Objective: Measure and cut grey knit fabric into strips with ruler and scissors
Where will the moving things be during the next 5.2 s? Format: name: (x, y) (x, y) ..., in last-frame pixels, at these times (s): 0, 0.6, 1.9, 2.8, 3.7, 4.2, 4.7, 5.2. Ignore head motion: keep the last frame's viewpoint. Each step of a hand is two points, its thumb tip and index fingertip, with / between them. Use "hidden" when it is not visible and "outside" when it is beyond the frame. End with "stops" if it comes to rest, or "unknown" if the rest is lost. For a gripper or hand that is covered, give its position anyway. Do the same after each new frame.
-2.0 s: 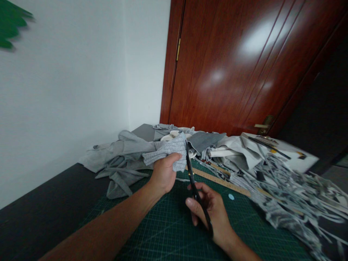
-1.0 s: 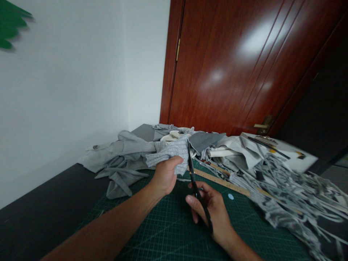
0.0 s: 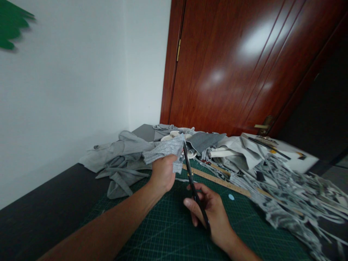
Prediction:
black scissors: (194, 192) (194, 192) (196, 190) (198, 189) (200, 187) (202, 185) (203, 184) (205, 182)
small grey ribbed knit piece: (166, 150) (169, 150) (171, 151) (175, 154) (177, 155) (178, 156) (180, 157) (181, 159)
left hand: (184, 156)/(177, 151) (186, 160)/(178, 145) (188, 162)/(182, 152) (191, 167)/(185, 162) (191, 170)/(184, 165) (192, 172)/(188, 162) unknown
right hand: (181, 202)/(185, 193) (181, 203)/(185, 193) (183, 197)/(187, 192) (187, 193)/(189, 190) (187, 192)/(192, 188) (189, 189)/(193, 186) (192, 188)/(195, 185) (193, 185)/(195, 183)

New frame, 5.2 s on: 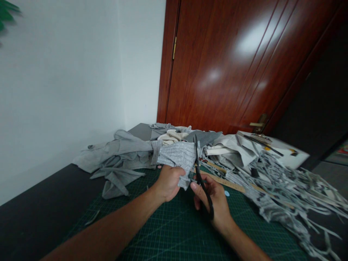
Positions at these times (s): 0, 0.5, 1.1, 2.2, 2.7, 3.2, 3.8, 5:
black scissors: (200, 180) (211, 171) (218, 164) (213, 182) (216, 215) (213, 211) (243, 222) (243, 222)
small grey ribbed knit piece: (177, 157) (179, 166) (187, 179) (168, 171) (163, 154) (173, 163) (197, 184) (173, 154)
left hand: (189, 174)/(188, 161) (171, 175)/(179, 155) (186, 179)/(190, 174) (170, 163)/(172, 158) (163, 149)/(163, 142) unknown
right hand: (189, 183)/(192, 181) (201, 171)/(201, 174) (203, 172)/(209, 164) (207, 200)/(206, 187) (237, 252)/(220, 235) (237, 245)/(212, 220) (208, 193)/(212, 171) (229, 182)/(227, 176)

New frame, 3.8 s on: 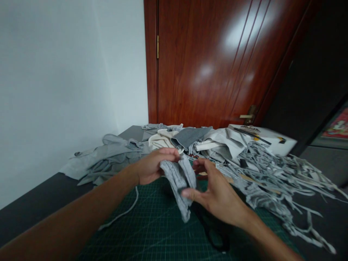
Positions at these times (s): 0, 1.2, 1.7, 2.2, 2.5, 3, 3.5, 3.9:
small grey ribbed knit piece: (179, 181) (160, 154) (157, 142) (152, 146) stops
large grey ribbed knit piece: (259, 197) hidden (253, 184) (250, 128) (235, 125) (197, 168) (157, 226) (162, 229)
left hand: (180, 160)/(178, 159) (160, 138)/(157, 138) (168, 149)/(163, 139) (202, 160)/(196, 146) (220, 161)/(212, 142) (189, 159)/(185, 155) (142, 195)/(145, 183) (157, 252)/(176, 239)
right hand: (188, 189)/(193, 168) (213, 176)/(212, 170) (262, 182)/(258, 183) (262, 105)/(268, 110) (257, 97)/(256, 98) (219, 145)/(221, 139) (207, 202)/(202, 186) (223, 227)/(206, 198)

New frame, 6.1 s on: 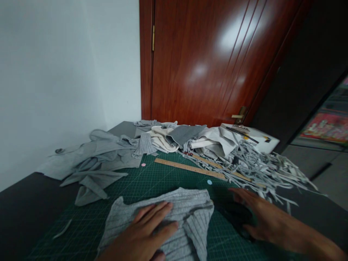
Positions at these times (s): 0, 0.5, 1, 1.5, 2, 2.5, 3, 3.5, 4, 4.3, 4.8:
black scissors: (235, 216) (248, 208) (248, 208) (237, 195) (264, 206) stops
large grey ribbed knit piece: (166, 223) (171, 223) (181, 215) (172, 209) stops
wooden ruler: (190, 168) (190, 168) (190, 168) (190, 168) (190, 168) (190, 168) (190, 168) (190, 168) (192, 167) (192, 166) (166, 202)
left hand: (152, 259)/(180, 231) (164, 254)/(186, 217) (171, 246)/(181, 212) (172, 242)/(186, 206) (173, 248)/(191, 211) (149, 257)/(168, 195) outside/(162, 192) (166, 224)/(174, 189) (186, 165)/(189, 166) (182, 166)/(183, 168) (164, 204)/(165, 198)
right hand: (251, 226)/(229, 192) (200, 219)/(187, 209) (225, 221)/(217, 223) (240, 197)/(232, 198) (170, 223)/(169, 191) (176, 249)/(175, 191) outside/(172, 197) (184, 258)/(173, 194) (182, 248)/(174, 193) (181, 246)/(173, 194) (183, 242)/(174, 193)

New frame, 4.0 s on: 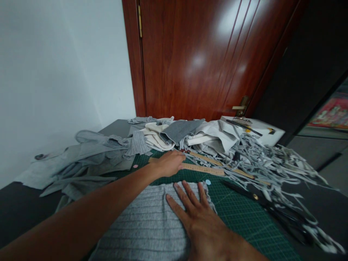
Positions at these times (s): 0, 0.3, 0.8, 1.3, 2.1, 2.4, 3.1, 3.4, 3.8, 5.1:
wooden ruler: (188, 167) (187, 166) (154, 213) (156, 211) (158, 216) (159, 219) (161, 220) (162, 221) (163, 220) (165, 211)
left hand: (182, 165)/(184, 165) (177, 166)/(177, 169) (153, 214)/(153, 209) (152, 221)/(165, 204) (161, 241)/(176, 194) (169, 256)/(173, 200) (153, 224)/(168, 199) (162, 251)/(169, 201) outside/(170, 198) (154, 229)/(170, 191)
right hand: (177, 260)/(167, 198) (176, 258)/(167, 198) (178, 254)/(168, 199) outside/(167, 197) outside/(166, 200) outside/(168, 200) outside/(168, 195) outside/(169, 192) outside/(170, 193) outside/(170, 193)

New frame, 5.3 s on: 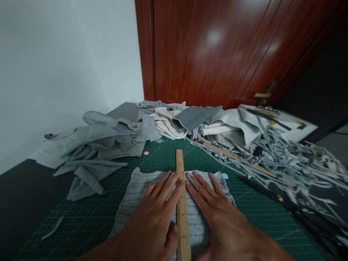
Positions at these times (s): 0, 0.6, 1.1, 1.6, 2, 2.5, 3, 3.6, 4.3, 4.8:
light blue tailor's chalk: (225, 176) (225, 176) (225, 176) (225, 176) (225, 176) (225, 176) (225, 176) (226, 177) (194, 185) (194, 187)
left hand: (167, 228)/(188, 183) (179, 254)/(189, 190) (172, 255)/(187, 190) (171, 258)/(185, 188) (173, 254)/(184, 185) (173, 227)/(185, 186) (177, 253)/(185, 185) (180, 260)/(186, 186) outside/(187, 189) unknown
right hand: outside/(186, 184) outside/(185, 185) outside/(185, 185) outside/(185, 184) outside/(185, 183) outside/(185, 184) (231, 172)/(222, 169) (228, 175)/(228, 178) (190, 184)/(192, 186) (189, 188)/(189, 188)

